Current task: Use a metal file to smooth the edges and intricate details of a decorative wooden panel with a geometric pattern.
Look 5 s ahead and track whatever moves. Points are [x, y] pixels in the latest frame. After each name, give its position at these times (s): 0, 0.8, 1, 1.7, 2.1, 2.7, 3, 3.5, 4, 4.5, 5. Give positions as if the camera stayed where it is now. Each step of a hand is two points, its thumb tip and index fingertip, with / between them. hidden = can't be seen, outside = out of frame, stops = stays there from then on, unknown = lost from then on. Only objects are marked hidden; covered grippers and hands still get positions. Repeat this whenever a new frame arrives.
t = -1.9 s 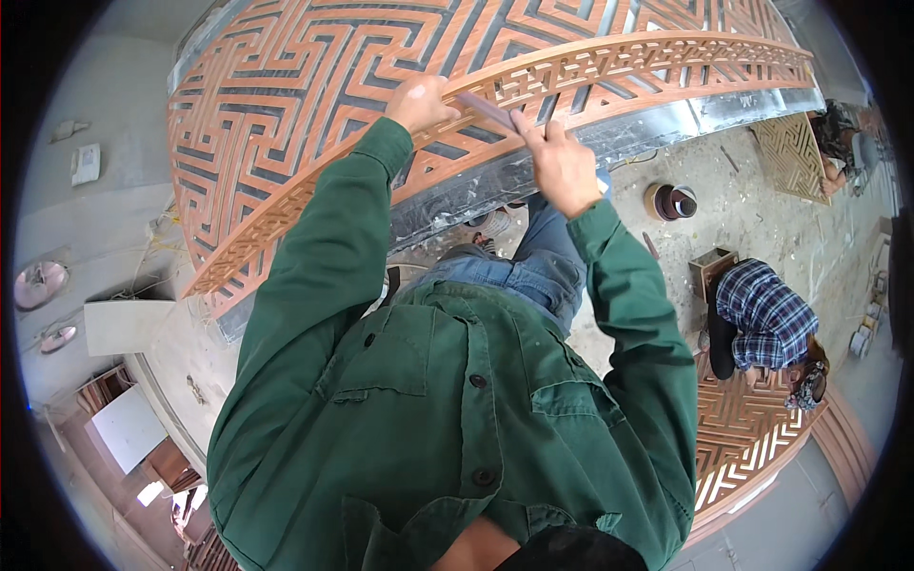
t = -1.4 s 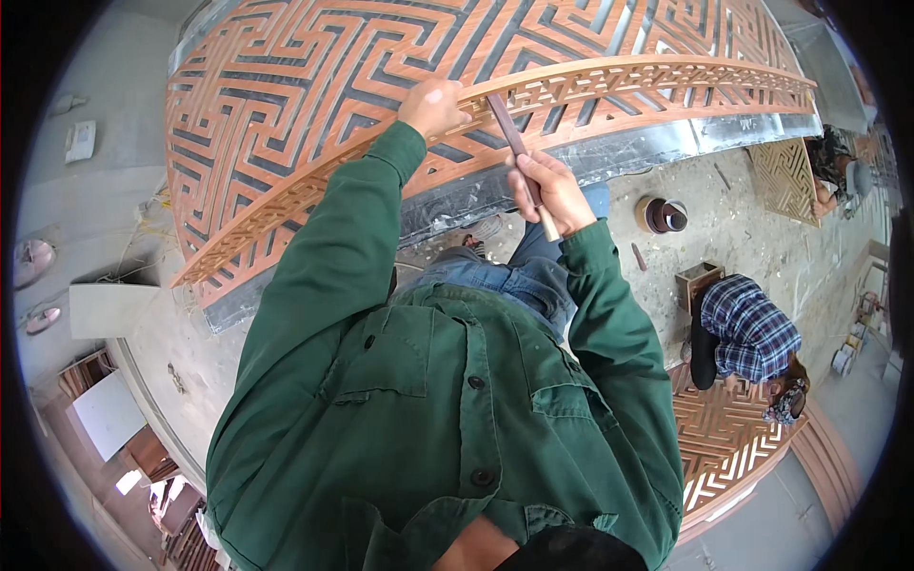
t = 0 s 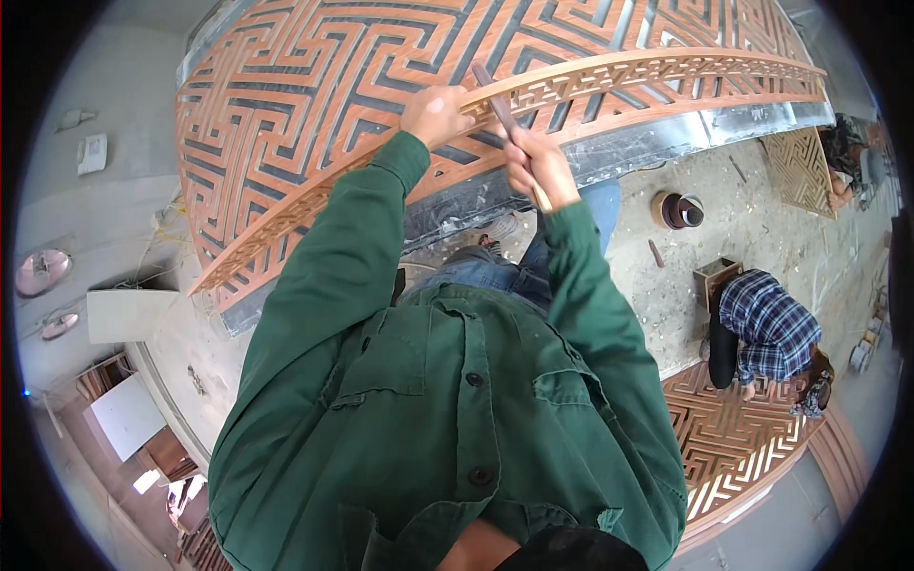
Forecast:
flat sanding file: [513, 137] [505, 122] [503, 151] [497, 112] [493, 126] [496, 105] [499, 124] [468, 113] [482, 116] [473, 123] [479, 138]
long narrow wooden lattice strip: [478, 110] [479, 111] [470, 106] [479, 108] [473, 106] [475, 103] [468, 111] [460, 114] stops
left hand: [472, 120]/[460, 106] [472, 122]/[462, 107] [463, 117]/[453, 102] [475, 121]/[464, 105] [469, 119]/[458, 104] [473, 114]/[460, 99] [456, 128]/[439, 117] stops
right hand: [519, 130]/[503, 138] [508, 118]/[496, 126] [502, 149]/[491, 155] [499, 112]/[486, 118] [491, 127]/[480, 133] [496, 101]/[480, 108] [504, 118]/[488, 128] [469, 104]/[458, 124] [486, 104]/[471, 122] [474, 113]/[464, 131] [481, 134]/[470, 153]

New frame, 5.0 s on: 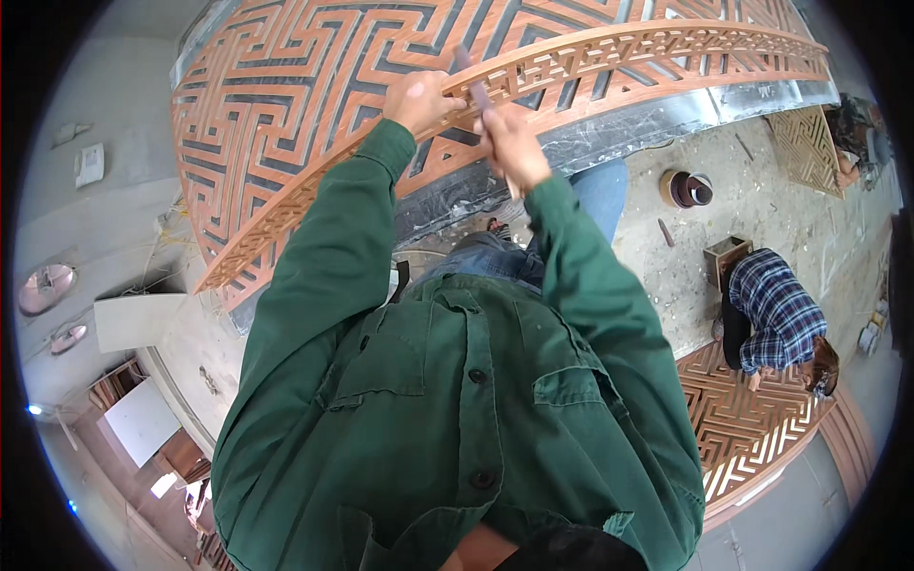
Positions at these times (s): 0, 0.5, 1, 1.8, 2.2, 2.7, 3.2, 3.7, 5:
flat sanding file: [487, 118] [487, 125] [493, 145] [490, 88] [509, 127] [490, 95] [488, 98] [491, 95] [497, 96]
left hand: [464, 103]/[447, 95] [461, 103]/[446, 93] [459, 102]/[442, 95] [466, 106]/[452, 98] [466, 104]/[449, 90] [477, 100]/[458, 89] [474, 97]/[460, 86] stops
right hand: [489, 114]/[478, 133] [480, 123]/[485, 133] [486, 138]/[481, 156] [490, 95]/[500, 100] [504, 131]/[511, 125] [489, 106]/[495, 104] [488, 106]/[494, 104] [497, 111]/[501, 102] [496, 106]/[503, 108]

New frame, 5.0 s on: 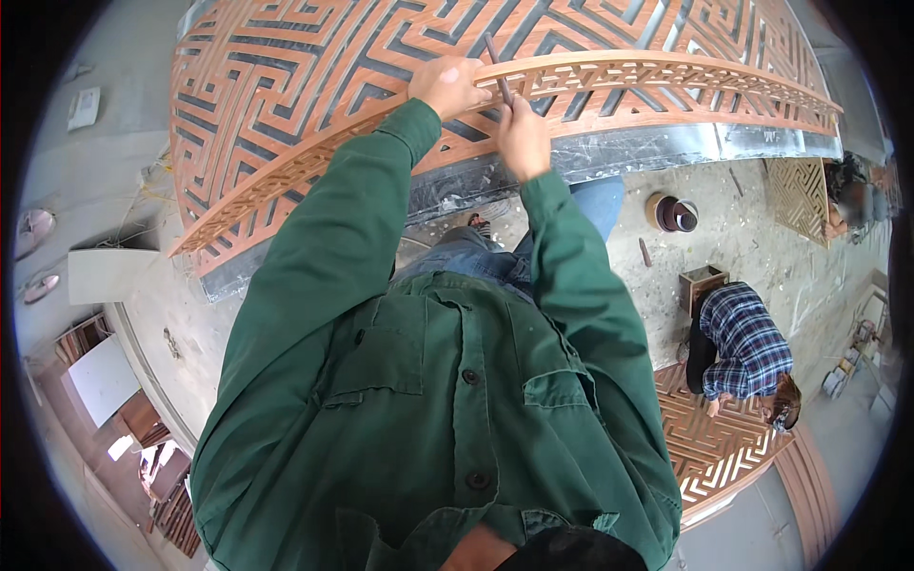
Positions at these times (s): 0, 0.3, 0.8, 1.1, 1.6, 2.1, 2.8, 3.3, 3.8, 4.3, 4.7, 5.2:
flat sanding file: [506, 96] [517, 126] [503, 131] [500, 99] [512, 103] [541, 188] [510, 143] [530, 170] [528, 147] [528, 150] [513, 144] [516, 137]
right hand: [503, 105]/[508, 108] [512, 135]/[516, 125] [501, 141]/[502, 132] [499, 113]/[503, 106] [511, 111]/[512, 96] [541, 204]/[538, 197] [506, 155]/[514, 152] [528, 184]/[532, 181] [529, 162]/[533, 169] [529, 166]/[534, 172] [511, 171]/[516, 169] [514, 152]/[518, 142]

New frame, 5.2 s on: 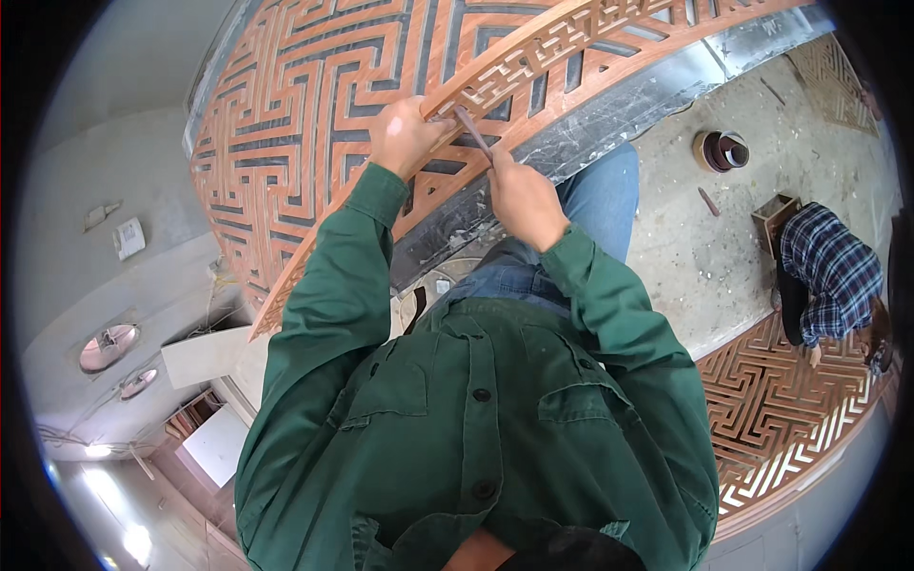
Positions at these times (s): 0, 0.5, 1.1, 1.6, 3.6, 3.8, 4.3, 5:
flat sanding file: [488, 154] [477, 137] [469, 113] [468, 111] [508, 155] [507, 147] [508, 148] [497, 119]
long narrow wooden lattice strip: [433, 120] [434, 116] [436, 114] [438, 113] [443, 112] [442, 111] [444, 116] [453, 114]
left hand: [453, 121]/[435, 113] [452, 118]/[436, 113] [459, 114]/[442, 108] [459, 117]/[440, 111] [457, 112]/[439, 101] [460, 112]/[442, 97] [456, 117]/[444, 110] [466, 114]/[452, 105]
right hand: [491, 171]/[494, 158] [484, 163]/[488, 156] [488, 135]/[488, 127] [481, 129]/[484, 123] [496, 146]/[486, 154] [502, 155]/[512, 154] [505, 159]/[511, 154] [495, 130]/[504, 128]

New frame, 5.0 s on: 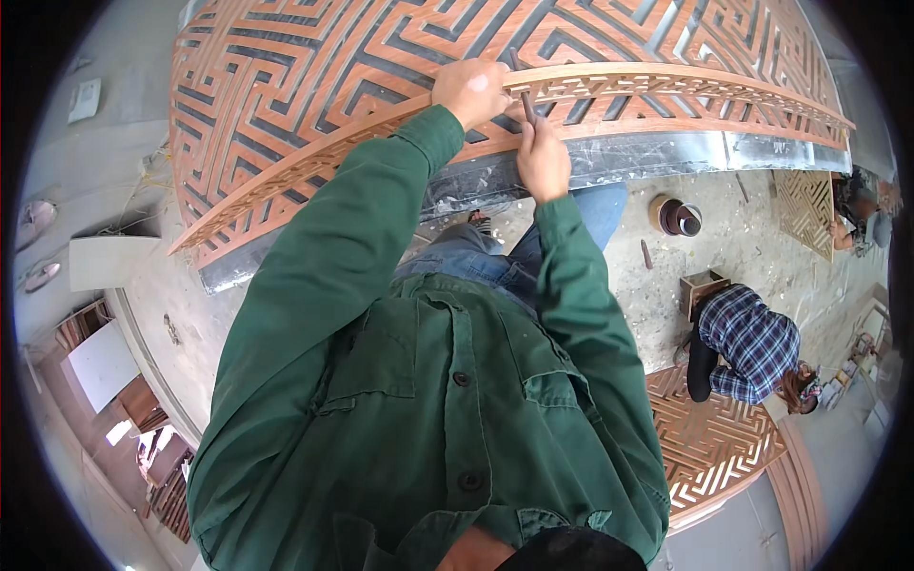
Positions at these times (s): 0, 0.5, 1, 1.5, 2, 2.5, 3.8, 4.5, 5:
flat sanding file: [530, 114] [525, 113] [523, 99] [526, 100] [545, 199] [545, 189] [526, 122] [535, 140] [532, 145]
right hand: [525, 123]/[530, 125] [521, 123]/[527, 121] [519, 109]/[527, 114] [524, 109]/[527, 113] [553, 194]/[543, 202] [548, 195]/[550, 168] [532, 142]/[533, 138] [530, 142]/[534, 153] [531, 160]/[536, 159]

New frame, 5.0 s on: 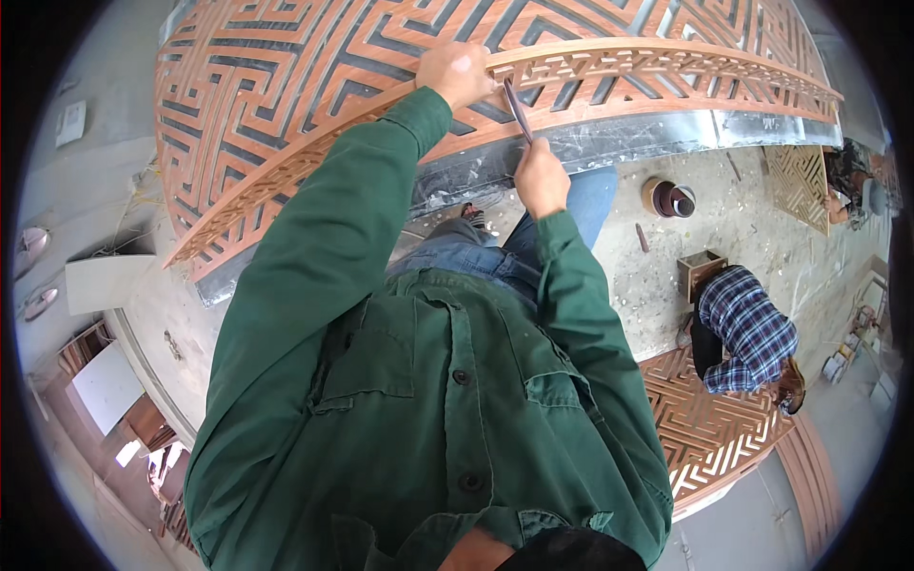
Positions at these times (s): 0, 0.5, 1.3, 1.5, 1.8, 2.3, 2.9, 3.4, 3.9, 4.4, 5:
flat sanding file: [527, 134] [526, 130] [522, 110] [531, 139] [500, 160] [510, 103] [489, 119] [491, 128] [496, 127] [493, 128] [493, 104]
long narrow wooden lattice strip: [478, 74] [482, 74] [472, 83] [468, 82] [475, 82] [497, 84] [474, 79] [478, 79] [482, 77] [480, 80] [472, 80]
left hand: [495, 82]/[479, 67] [496, 81]/[483, 65] [468, 99]/[458, 73] [465, 95]/[452, 76] [476, 101]/[464, 75] [528, 95]/[520, 77] [469, 92]/[456, 76] stops
right hand: [527, 150]/[532, 148] [524, 137]/[529, 139] [524, 124]/[527, 121] [531, 144]/[537, 147] [504, 149]/[491, 161] [528, 107]/[521, 110] [485, 105]/[474, 118] [488, 113]/[480, 130] [490, 116]/[481, 127] [491, 122]/[486, 142] [497, 97]/[485, 103]

